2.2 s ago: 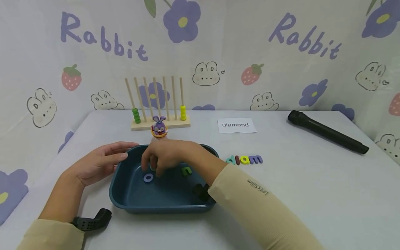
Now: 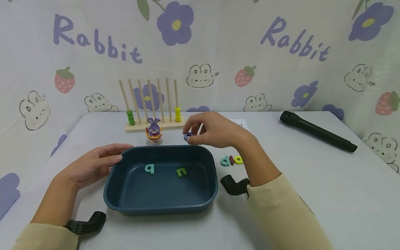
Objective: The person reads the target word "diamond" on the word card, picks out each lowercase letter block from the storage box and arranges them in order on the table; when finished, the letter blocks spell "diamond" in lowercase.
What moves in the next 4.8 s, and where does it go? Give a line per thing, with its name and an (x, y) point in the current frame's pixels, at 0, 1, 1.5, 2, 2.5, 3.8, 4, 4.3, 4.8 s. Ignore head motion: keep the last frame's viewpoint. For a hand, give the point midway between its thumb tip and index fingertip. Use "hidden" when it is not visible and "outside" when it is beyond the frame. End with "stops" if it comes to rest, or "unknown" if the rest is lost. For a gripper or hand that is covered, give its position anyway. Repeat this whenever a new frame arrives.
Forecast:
purple letter o block: (188, 137) (250, 146) (260, 153) (259, 158) stops
green letter n block: (181, 172) (181, 172) (181, 172) (181, 172) (181, 172) (181, 172) (181, 172) (180, 172) (171, 175)
right hand: (192, 137) (246, 146) (256, 152) (256, 156) (252, 147) (183, 155) (183, 160) (185, 166) (180, 170)

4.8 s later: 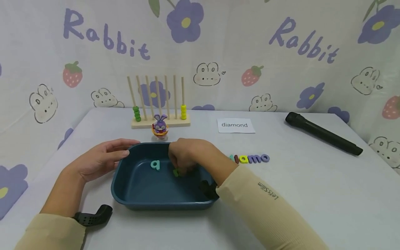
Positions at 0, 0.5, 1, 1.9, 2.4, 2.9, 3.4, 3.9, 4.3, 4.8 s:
green letter n block: (177, 172) (168, 164) (175, 156) (217, 136) (248, 141) (270, 144) (277, 153) (275, 158) stops
right hand: (186, 168) (177, 161) (182, 152) (220, 135) (247, 141) (267, 143) (273, 151) (271, 155) (270, 155) (271, 150)

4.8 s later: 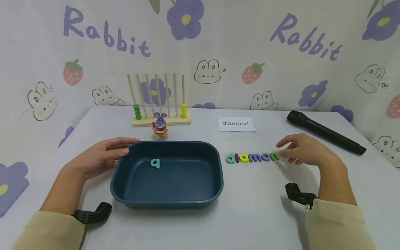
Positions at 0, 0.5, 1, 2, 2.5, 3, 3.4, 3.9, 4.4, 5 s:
teal letter d block: (155, 163) (155, 163) (155, 163) (155, 163) (157, 165) (156, 173) (154, 168) (164, 160) (182, 150) (217, 139)
right hand: (272, 149) (237, 125) (206, 124) (165, 153) (163, 163) (164, 168) (162, 165) (171, 158) (186, 150) (216, 138)

